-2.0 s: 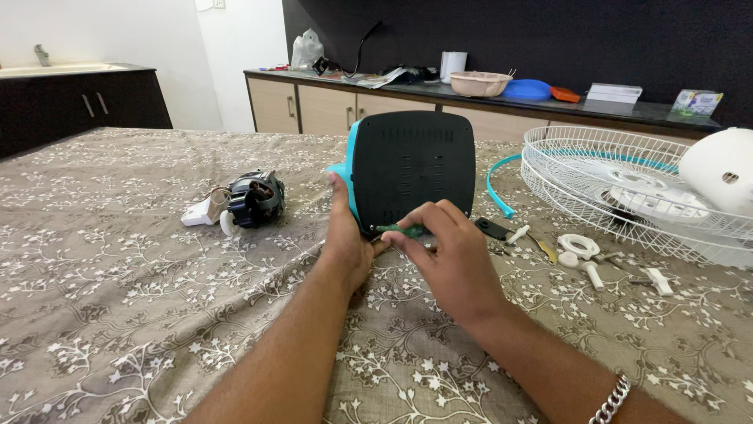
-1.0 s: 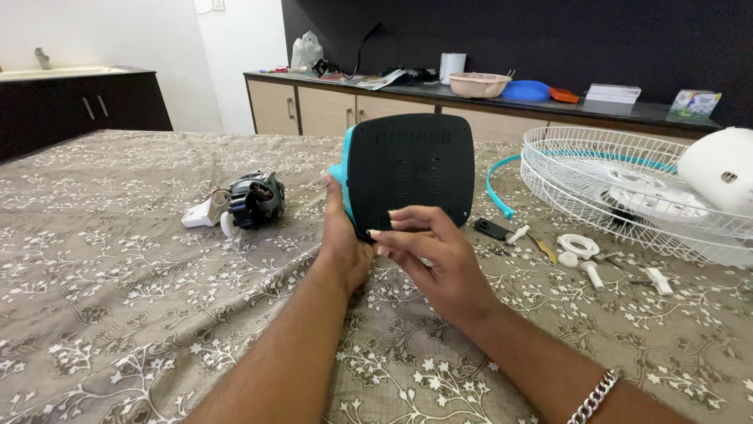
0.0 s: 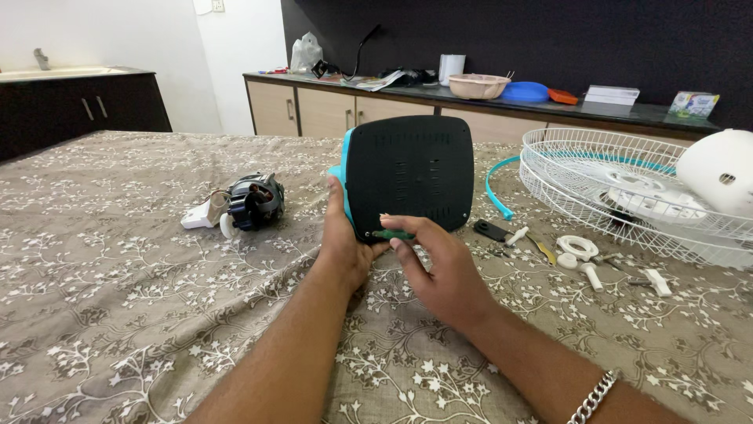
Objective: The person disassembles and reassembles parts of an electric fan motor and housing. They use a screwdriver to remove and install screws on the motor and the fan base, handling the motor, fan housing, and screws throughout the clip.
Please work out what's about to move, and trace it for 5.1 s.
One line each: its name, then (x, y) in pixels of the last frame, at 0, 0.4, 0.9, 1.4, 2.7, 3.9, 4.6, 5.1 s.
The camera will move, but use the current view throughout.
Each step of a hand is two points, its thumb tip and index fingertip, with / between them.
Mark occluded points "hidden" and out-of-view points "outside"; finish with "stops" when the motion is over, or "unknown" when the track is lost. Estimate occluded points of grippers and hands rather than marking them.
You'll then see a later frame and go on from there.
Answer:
green-handled screwdriver: (393, 234) (395, 239) (416, 222) (404, 235) (404, 237) hidden (396, 240) (393, 241)
left hand: (329, 180)/(374, 186) (330, 178)/(377, 182) (347, 174)/(377, 185) (356, 177)/(369, 192) stops
right hand: (396, 243)/(390, 221) (392, 246)/(394, 231) (413, 227)/(415, 215) (400, 243)/(407, 231) (400, 243)/(410, 237) (388, 254)/(375, 234) (395, 247)/(389, 231) (389, 253)/(390, 240)

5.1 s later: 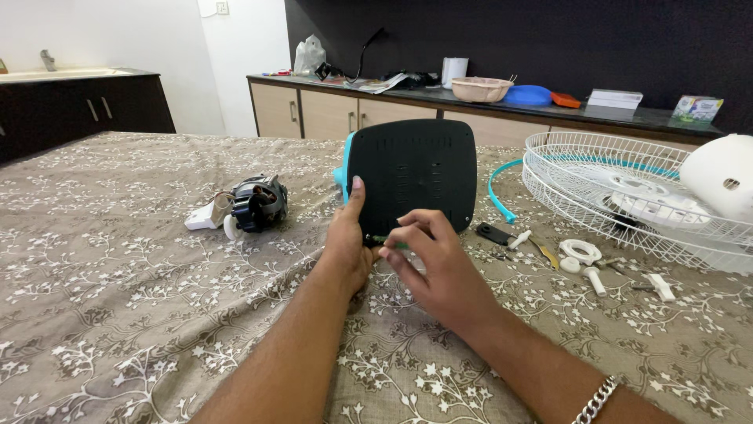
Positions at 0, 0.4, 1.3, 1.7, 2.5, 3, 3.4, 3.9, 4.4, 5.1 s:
black and turquoise fan base: (411, 180) (408, 180) (404, 181) (404, 181) (372, 179) (348, 151) (338, 153) (358, 164) (340, 154) (346, 149)
green-handled screwdriver: (394, 243) (403, 233) (390, 208) (391, 212) (447, 190) (431, 209) (466, 182) (482, 157) (419, 243) (420, 264)
left hand: (354, 179)/(371, 193) (371, 189)/(351, 190) (368, 217)/(344, 186) (367, 218)/(340, 188) (306, 175)/(305, 171) (331, 173)/(325, 174) (376, 198)/(328, 187) (381, 212)/(363, 204) (378, 203)/(374, 203) (390, 210)/(385, 207)
right hand: (390, 254)/(392, 242) (403, 240)/(404, 215) (389, 196)/(395, 191) (394, 201)/(395, 201) (443, 180)/(438, 194) (397, 197)/(403, 196) (456, 159)/(444, 172) (485, 156)/(481, 150) (416, 230)/(394, 234) (416, 240)/(401, 250)

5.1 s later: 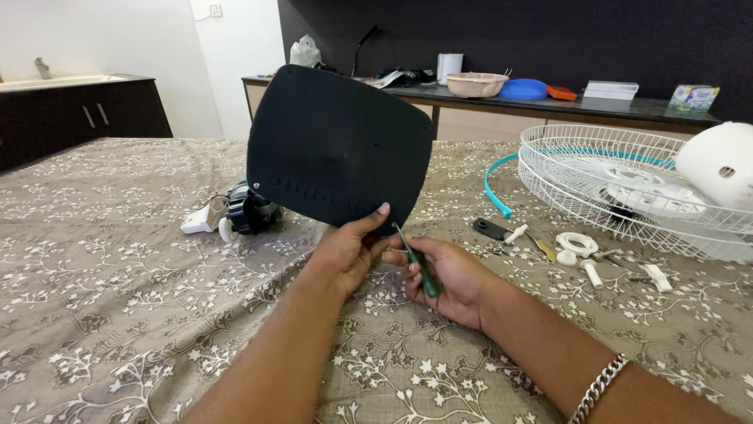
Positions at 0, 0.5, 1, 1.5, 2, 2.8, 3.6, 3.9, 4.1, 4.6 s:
black and turquoise fan base: (338, 148) (333, 146) (339, 142) (353, 138) (358, 144) (357, 158) (353, 164) (326, 154) (332, 154) (352, 158)
green-handled screwdriver: (416, 261) (419, 258) (419, 259) (417, 262) (429, 265) (437, 255) (445, 231) (448, 221) (462, 185) (421, 207)
left hand: (384, 208)/(379, 205) (383, 208)/(377, 201) (388, 209)/(382, 199) (392, 216)/(382, 198) (393, 208)/(386, 200) (391, 217)/(376, 206) (391, 215)/(372, 202) (375, 197)/(374, 199) (367, 193)/(380, 197) (372, 202)/(363, 202)
right hand: (411, 238)/(396, 248) (412, 235)/(404, 246) (413, 236)/(399, 245) (409, 241)/(398, 244) (414, 243)/(401, 249) (417, 239)/(415, 260) (422, 238)/(429, 237) (435, 213)/(425, 204) (463, 178)/(449, 180) (426, 219)/(431, 208)

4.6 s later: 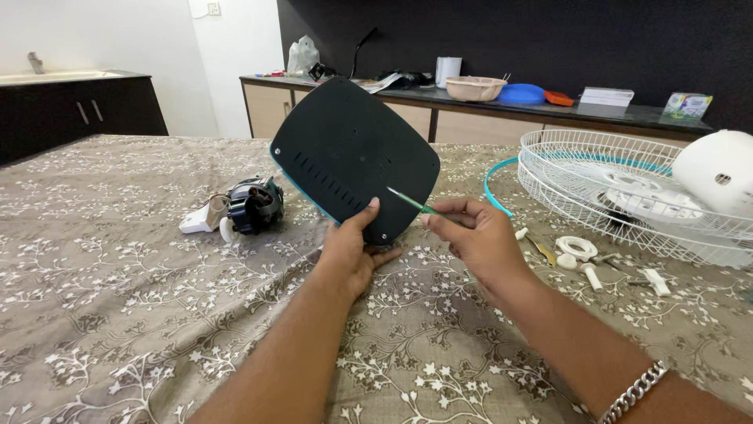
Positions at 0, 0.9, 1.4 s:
black and turquoise fan base: (355, 158) (391, 165) (396, 173)
green-handled screwdriver: (424, 208) (410, 238) (395, 263)
right hand: (429, 221)/(434, 210) (414, 246)/(412, 240) (406, 256)/(383, 270)

